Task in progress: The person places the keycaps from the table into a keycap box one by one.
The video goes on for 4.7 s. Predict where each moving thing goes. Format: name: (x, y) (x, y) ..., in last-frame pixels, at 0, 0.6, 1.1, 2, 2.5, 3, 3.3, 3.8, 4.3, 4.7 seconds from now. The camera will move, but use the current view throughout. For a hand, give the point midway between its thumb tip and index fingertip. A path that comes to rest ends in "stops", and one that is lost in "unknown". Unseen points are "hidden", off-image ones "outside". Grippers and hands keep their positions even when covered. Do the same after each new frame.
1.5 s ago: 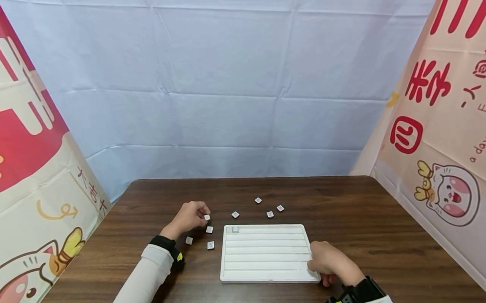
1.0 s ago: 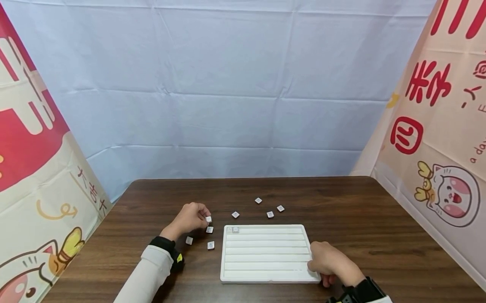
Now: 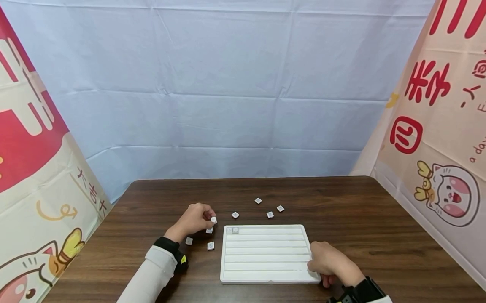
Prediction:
white square keycap: (213, 220) (224, 220) (233, 221) (241, 226) stops
left hand: (219, 221) (231, 221) (239, 221) (248, 227) (249, 230) (248, 231) (248, 230) (249, 230) (251, 228) (254, 225)

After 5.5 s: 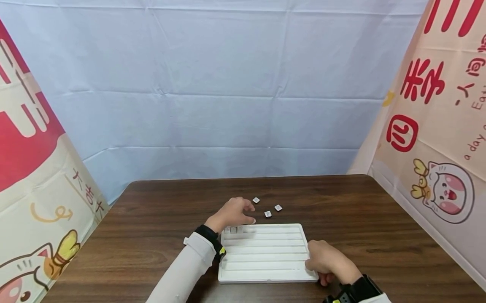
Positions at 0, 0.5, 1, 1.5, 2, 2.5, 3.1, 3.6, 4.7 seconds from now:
white square keycap: (267, 214) (267, 214) (267, 214) (267, 214) (268, 214) hidden hidden hidden (257, 210)
left hand: (261, 216) (264, 209) (269, 211) (275, 214) (276, 218) (271, 216) (271, 213) (269, 208) (263, 211)

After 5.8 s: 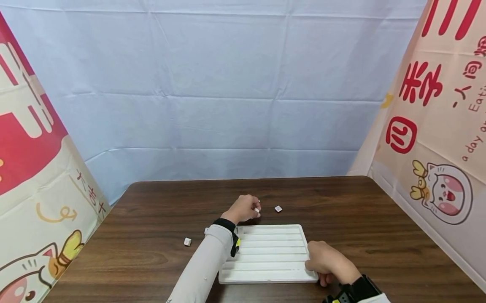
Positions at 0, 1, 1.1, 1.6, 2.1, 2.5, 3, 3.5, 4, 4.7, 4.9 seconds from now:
white square keycap: (257, 210) (254, 210) (254, 210) (253, 212) (252, 213) (250, 217) (248, 224) (246, 228) stops
left hand: (265, 213) (262, 212) (262, 212) (260, 214) (259, 216) (257, 218) (252, 225) (251, 230) stops

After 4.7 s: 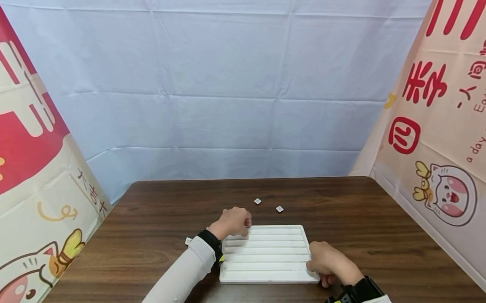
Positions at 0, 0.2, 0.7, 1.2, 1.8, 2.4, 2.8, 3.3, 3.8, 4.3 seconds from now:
left hand: (253, 231) (252, 231) (254, 229) (260, 224) (265, 221) (271, 216) (274, 214) (277, 211) (283, 212) (289, 212)

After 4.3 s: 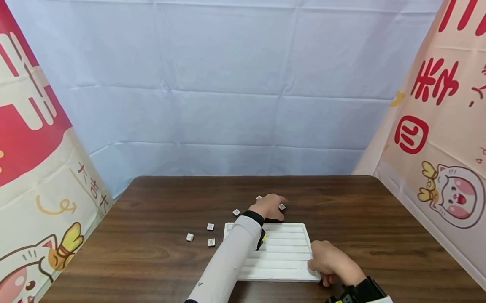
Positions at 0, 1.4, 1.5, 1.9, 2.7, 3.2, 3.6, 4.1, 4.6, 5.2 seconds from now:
white square keycap: (282, 206) hidden hidden hidden hidden (272, 205) (269, 206) stops
left hand: (291, 210) (283, 211) (283, 211) (283, 209) (281, 207) (280, 207) (277, 207) stops

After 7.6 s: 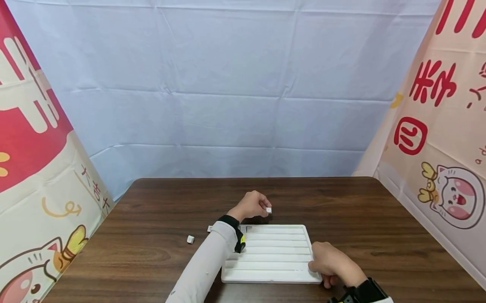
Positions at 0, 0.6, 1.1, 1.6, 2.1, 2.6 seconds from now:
white square keycap: (269, 210) (264, 214) (262, 220) (258, 226) stops
left hand: (274, 212) (271, 216) (267, 222) (262, 227) (258, 229) (258, 229)

